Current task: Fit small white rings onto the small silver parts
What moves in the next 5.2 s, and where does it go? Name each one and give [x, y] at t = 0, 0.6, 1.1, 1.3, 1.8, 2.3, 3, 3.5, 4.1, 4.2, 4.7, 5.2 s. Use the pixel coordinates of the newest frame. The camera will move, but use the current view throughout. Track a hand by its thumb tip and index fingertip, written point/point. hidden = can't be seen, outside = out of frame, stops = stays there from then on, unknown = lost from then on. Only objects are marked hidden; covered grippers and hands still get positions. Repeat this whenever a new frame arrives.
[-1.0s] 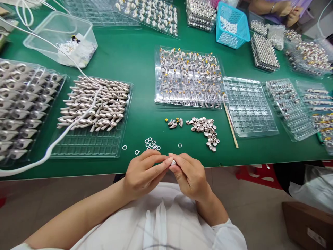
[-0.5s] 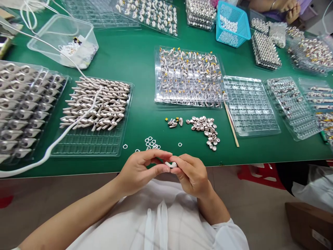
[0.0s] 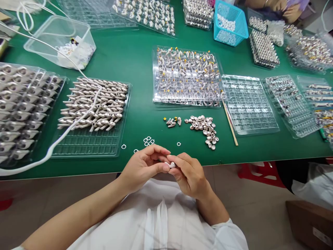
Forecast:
small silver part with white ring: [171, 165] [171, 171] [172, 170] [173, 169] [171, 173] [171, 174] [174, 172] [174, 167] [174, 166] [173, 165] [172, 162] [171, 160]
left hand: [171, 165]/[168, 156] [172, 180]/[179, 161] [170, 172]/[179, 161] [171, 171]/[179, 161] [171, 178]/[177, 166] [170, 180]/[177, 165] [169, 174]/[175, 169] [164, 171]/[174, 168] [166, 169]/[174, 165] [165, 168]/[172, 167] [164, 165]/[170, 166] [165, 163]/[169, 166]
right hand: [173, 172]/[168, 158] [173, 177]/[168, 172] [175, 177]/[168, 169] [174, 176]/[170, 169] [173, 178]/[168, 174] [174, 180]/[169, 176] [177, 177]/[173, 167] [175, 172]/[171, 163] [176, 170]/[174, 173] [175, 169]/[175, 175] [173, 165]/[172, 172] [172, 163]/[171, 170]

